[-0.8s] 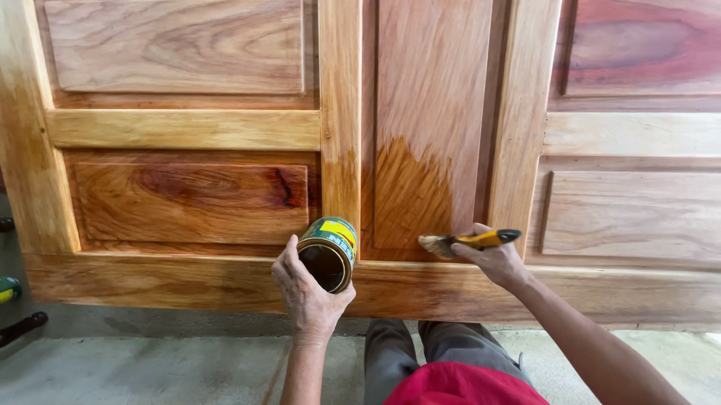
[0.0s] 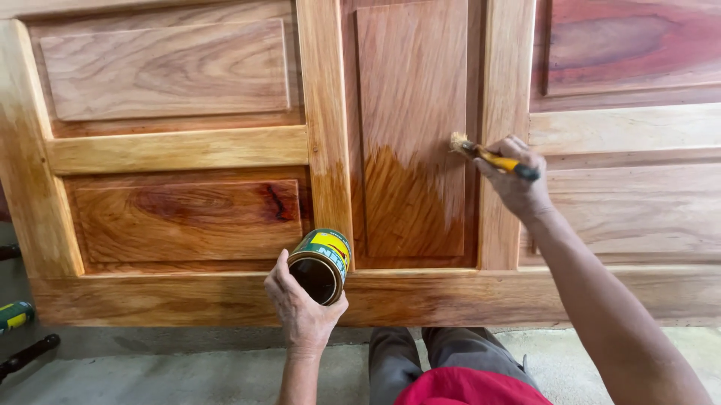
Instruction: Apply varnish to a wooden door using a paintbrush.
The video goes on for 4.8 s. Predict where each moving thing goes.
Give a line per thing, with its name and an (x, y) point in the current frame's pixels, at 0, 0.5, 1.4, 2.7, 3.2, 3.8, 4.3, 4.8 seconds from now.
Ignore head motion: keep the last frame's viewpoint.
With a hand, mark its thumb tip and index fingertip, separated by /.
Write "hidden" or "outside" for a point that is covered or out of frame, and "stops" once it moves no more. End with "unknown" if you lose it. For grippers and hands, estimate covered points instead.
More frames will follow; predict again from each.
yellow-handled paintbrush: (493, 158) (472, 231) (483, 203) (464, 204) (511, 131) (501, 176) (454, 251) (474, 160)
right hand: (476, 164)/(487, 161) (463, 238)/(468, 237) (476, 197)/(489, 211) (462, 202)/(467, 194) (489, 140)/(494, 143) (488, 185)/(496, 190) (468, 232)/(469, 230) (472, 156)/(477, 153)

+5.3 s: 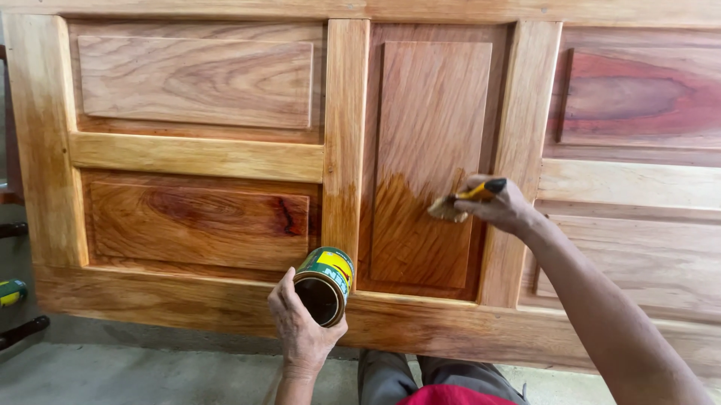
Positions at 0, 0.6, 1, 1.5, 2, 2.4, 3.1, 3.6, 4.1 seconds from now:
green and yellow varnish can: (322, 286) (317, 286) (310, 288) (306, 288) (298, 291) (295, 290) (225, 294) (227, 289) (229, 289)
yellow-handled paintbrush: (466, 198) (441, 232) (414, 231) (396, 175) (375, 234) (366, 188) (363, 180) (332, 176) (326, 228)
left hand: (340, 310)/(289, 268) (337, 312)/(285, 268) (331, 311)/(278, 270) (329, 316)/(275, 271) (325, 324)/(268, 271) (320, 321)/(265, 275) (251, 315)/(186, 286) (253, 308)/(187, 282) (255, 307)/(189, 280)
right hand: (453, 209)/(459, 209) (431, 239)/(434, 235) (427, 228)/(408, 211) (380, 184)/(387, 186) (362, 237)/(367, 242) (355, 186)/(367, 189) (346, 176)/(353, 182) (319, 183)/(327, 186) (328, 222)/(322, 212)

